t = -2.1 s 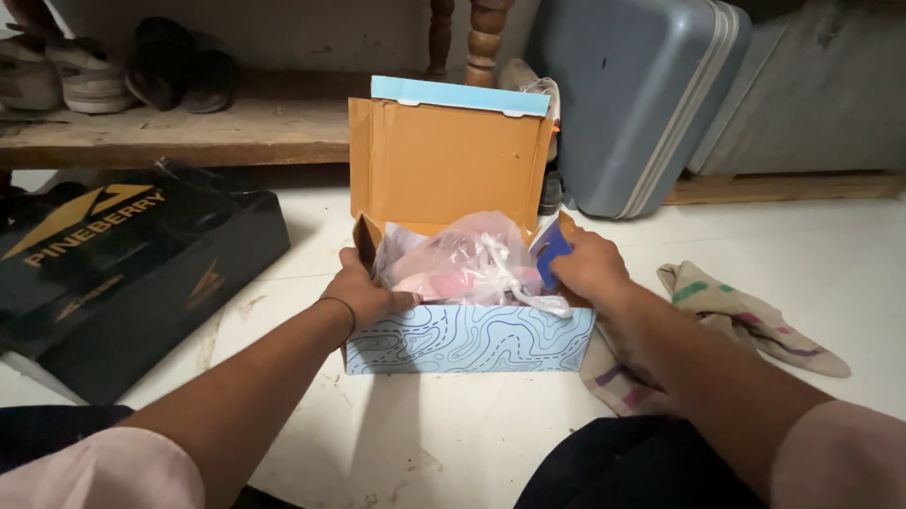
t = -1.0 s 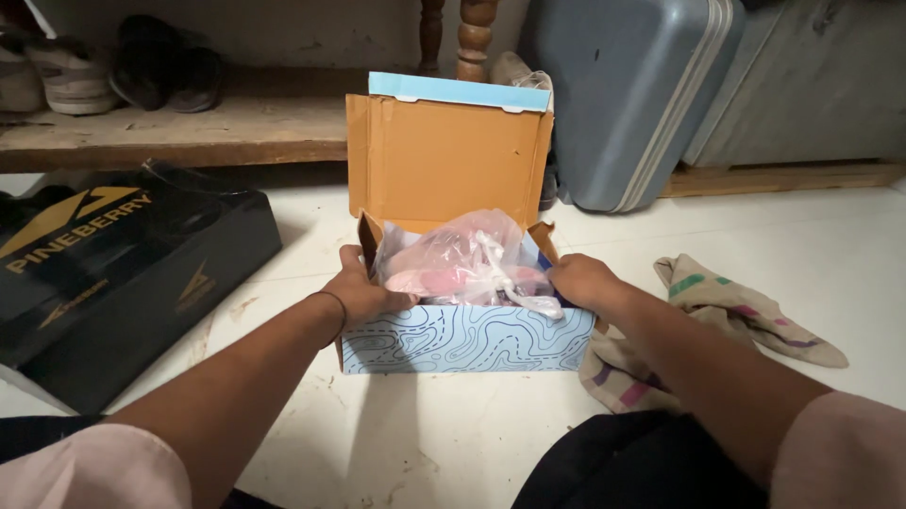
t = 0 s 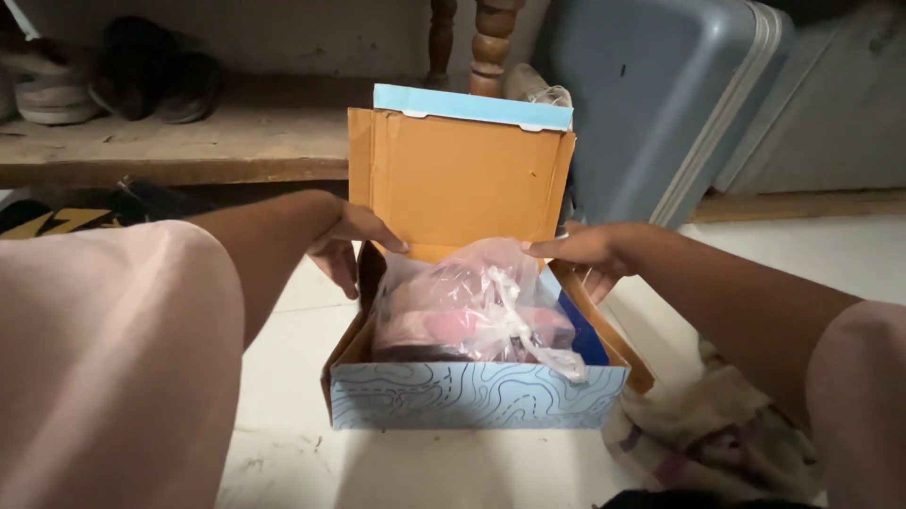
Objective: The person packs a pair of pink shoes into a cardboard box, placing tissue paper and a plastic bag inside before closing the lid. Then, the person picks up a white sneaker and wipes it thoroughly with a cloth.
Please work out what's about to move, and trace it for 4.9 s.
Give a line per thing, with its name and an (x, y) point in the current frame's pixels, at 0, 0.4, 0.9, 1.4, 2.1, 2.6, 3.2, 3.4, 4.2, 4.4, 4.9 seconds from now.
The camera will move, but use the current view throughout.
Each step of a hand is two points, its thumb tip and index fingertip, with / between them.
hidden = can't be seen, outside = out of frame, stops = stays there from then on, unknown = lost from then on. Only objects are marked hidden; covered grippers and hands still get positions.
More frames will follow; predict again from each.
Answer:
left hand: (405, 251)/(375, 249) (392, 236)/(350, 234) (400, 241)/(373, 251) (396, 204)/(379, 196) (395, 137)/(401, 126) (390, 193)/(393, 188) (360, 301)/(322, 258) (333, 329)/(317, 316) (392, 313)/(383, 310) (381, 308)/(361, 274) (395, 289)/(385, 271)
right hand: (527, 249)/(556, 247) (526, 243)/(550, 244) (539, 240)/(545, 250) (551, 229)/(562, 194) (564, 164)/(582, 133) (579, 200)/(583, 188) (509, 243)/(495, 228) (520, 240)/(509, 223) (510, 283)/(492, 265) (514, 288)/(496, 274) (604, 240)/(602, 257)

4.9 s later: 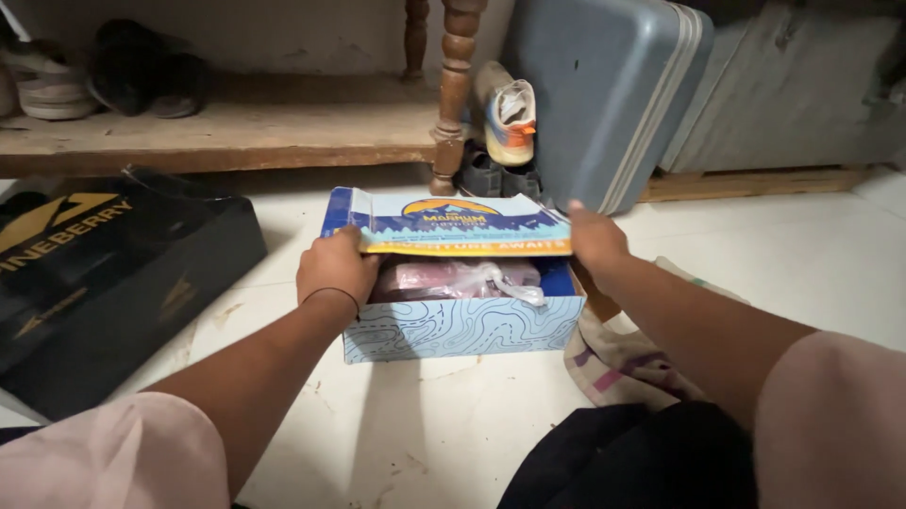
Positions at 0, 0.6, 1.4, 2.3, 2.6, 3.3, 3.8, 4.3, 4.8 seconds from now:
light blue cardboard shoe box: (459, 280) (459, 279) (468, 284) (467, 293) (465, 300) (332, 195) (21, 191) outside outside
beige cloth with colored stripes: (644, 353) (644, 353) (644, 353) (644, 353) (691, 352) outside (80, 497) (75, 399) (116, 417)
left hand: (372, 256)/(361, 239) (390, 250)/(372, 238) (408, 281)/(341, 238) (388, 289)/(387, 322) (371, 291)/(384, 319) (148, 201)/(204, 230) outside outside outside
right hand: (574, 202)/(571, 220) (560, 271)/(548, 269) (573, 263)/(566, 271) (557, 300)/(550, 322) (554, 300)/(534, 316) (442, 178)/(430, 189) (138, 118)/(156, 149) (98, 167)/(114, 192) (102, 178)/(128, 196)

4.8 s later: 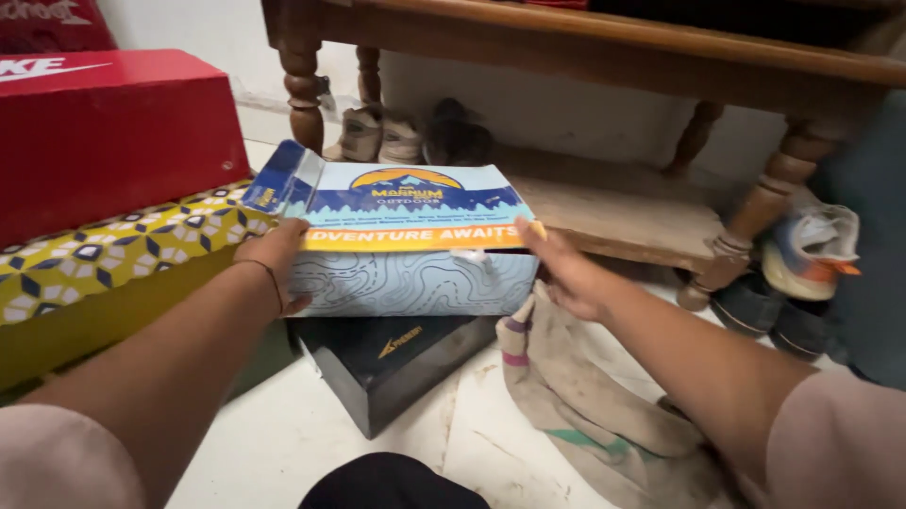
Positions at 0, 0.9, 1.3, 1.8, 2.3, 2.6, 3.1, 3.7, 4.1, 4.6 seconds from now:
light blue cardboard shoe box: (408, 240) (371, 238) (435, 227) stops
beige cloth with colored stripes: (609, 417) (655, 428) (701, 440) (753, 454) outside outside outside stops
left hand: (305, 223)/(297, 237) (534, 308)/(512, 236) (653, 433)/(611, 381) (726, 479)/(696, 432) (841, 504)/(826, 444) (846, 477)/(814, 415) (739, 381)/(722, 383) (597, 247)/(588, 237) (655, 280)/(638, 264) (823, 282)/(835, 234)
right hand: (517, 224)/(500, 234) (622, 333)/(612, 333) (685, 486)/(660, 384) outside/(786, 449) outside outside (814, 390)/(811, 404) (654, 235)/(650, 234) (740, 272)/(731, 249) (877, 291)/outside

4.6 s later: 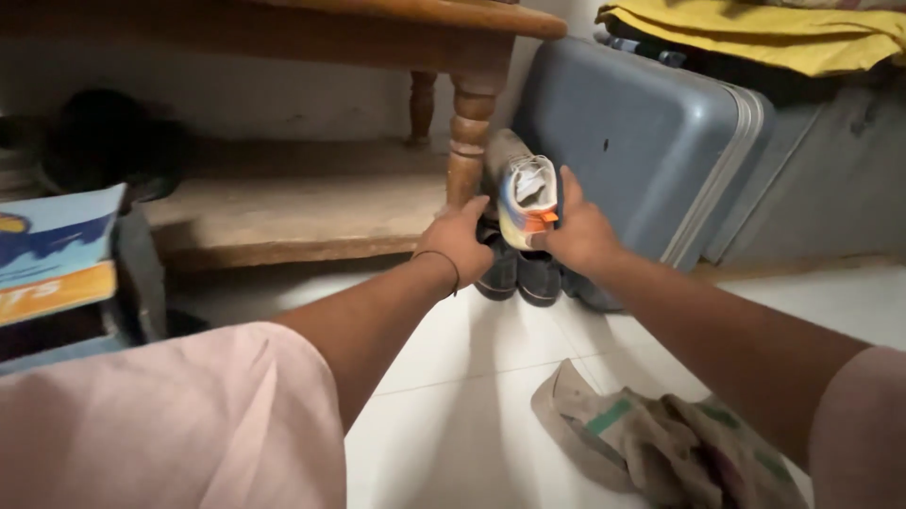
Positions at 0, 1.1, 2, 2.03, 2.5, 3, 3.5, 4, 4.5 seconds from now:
beige cloth with colored stripes: (658, 441) (658, 441) (658, 441) (658, 441) (658, 441) (658, 441) (654, 423) (612, 466) (594, 454)
white sneaker with blue and orange accents: (524, 191) (510, 191) (500, 300) (495, 313) (441, 406) (445, 411) (427, 393) (438, 415) (433, 395)
left hand: (477, 248)/(481, 196) (489, 228)/(481, 204) (450, 345)/(440, 239) (446, 358)/(436, 248) outside/(402, 401) outside/(396, 422) outside/(409, 494) outside (456, 498)/outside
right hand: (531, 242)/(569, 169) (502, 232)/(526, 219) (577, 360)/(601, 345) (575, 370)/(598, 353) (541, 449)/(532, 419) (583, 482)/(598, 396) (611, 425)/(624, 410) (493, 494)/(466, 438) (508, 417)/(479, 370)

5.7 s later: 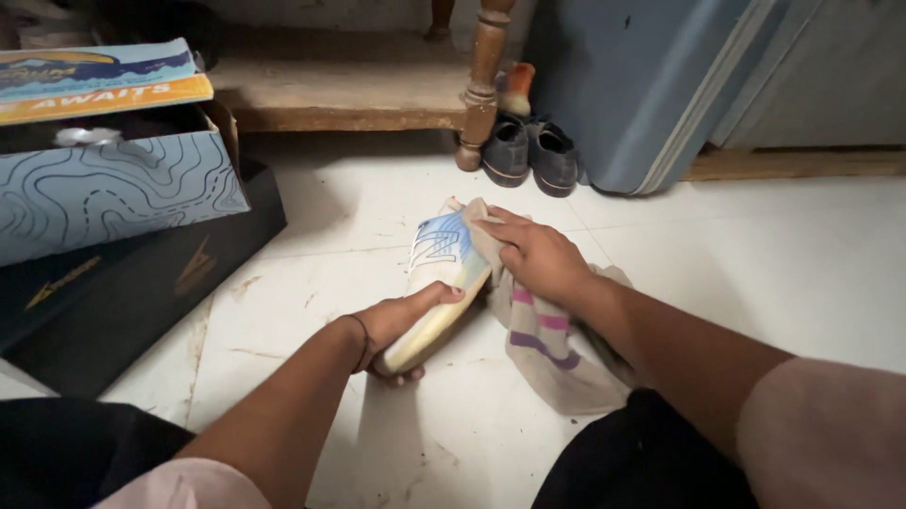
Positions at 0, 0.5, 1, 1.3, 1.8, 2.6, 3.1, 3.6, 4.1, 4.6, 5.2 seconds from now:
beige cloth with colored stripes: (552, 325) (572, 347) (564, 344) (587, 327) (585, 337) (630, 333) (656, 309) (666, 327) (691, 324) (705, 330) (696, 318)
white sneaker with blue and orange accents: (437, 287) (434, 290) (440, 288) (442, 289) (463, 266) (483, 287) (448, 315) (442, 318) (441, 330) (449, 325) (439, 325)
left hand: (458, 292)/(440, 342) (454, 294)/(435, 336) (466, 307)/(440, 318) (465, 296)/(443, 325) (494, 305)/(408, 251) (493, 302)/(455, 237) (439, 253)/(427, 271) (453, 258)/(451, 275) (457, 309)/(456, 316) (450, 303)/(437, 306) (443, 316)/(436, 310)
right hand: (509, 253)/(475, 220) (475, 281)/(451, 255) (497, 273)/(471, 244) (494, 267)/(471, 242) (515, 271)/(485, 250) (549, 292)/(516, 266) (619, 215)/(607, 191) (530, 296)/(521, 261) (535, 319)/(504, 290) (565, 313)/(568, 290) (545, 286)/(541, 266)

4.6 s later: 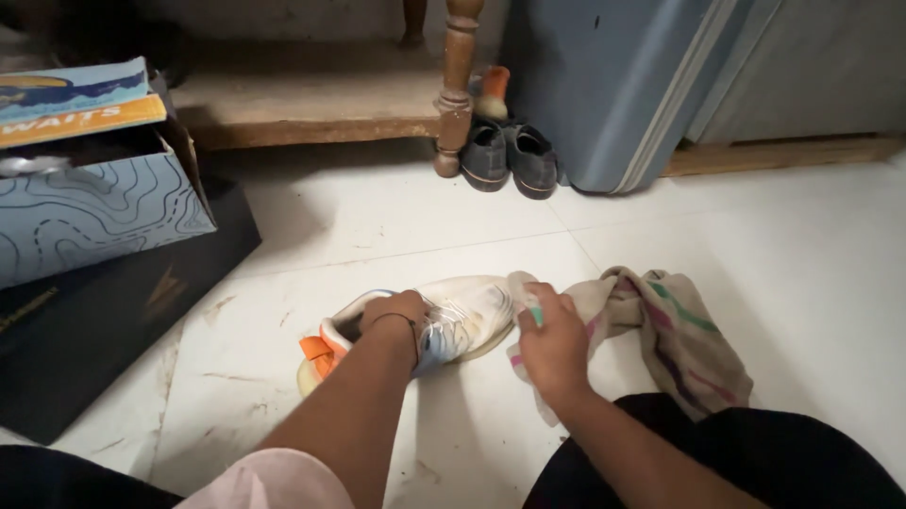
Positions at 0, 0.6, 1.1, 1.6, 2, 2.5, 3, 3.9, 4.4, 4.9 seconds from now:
beige cloth with colored stripes: (637, 328) (626, 322) (604, 322) (566, 320) (559, 314) (566, 310) (594, 313) (595, 319) (598, 310) (584, 315)
white sneaker with blue and orange accents: (418, 328) (408, 328) (401, 325) (395, 334) (395, 332) (400, 330) (393, 327) (408, 318) (416, 301) (399, 303)
left hand: (417, 307)/(406, 309) (411, 319)/(405, 313) (408, 298)/(399, 310) (416, 300)/(397, 310) (414, 301)/(399, 313) (415, 298)/(401, 309) (412, 297)/(401, 307) (453, 268)/(415, 295) (430, 285)/(395, 269) (414, 272)/(375, 270)
right hand: (527, 312)/(530, 289) (506, 286)/(502, 265) (496, 298)/(476, 283) (437, 303)/(416, 288) (454, 267)/(441, 266) (468, 313)/(436, 298) (486, 322)/(453, 310) (483, 309)/(460, 294) (530, 247)/(534, 225) (468, 279)/(460, 246)

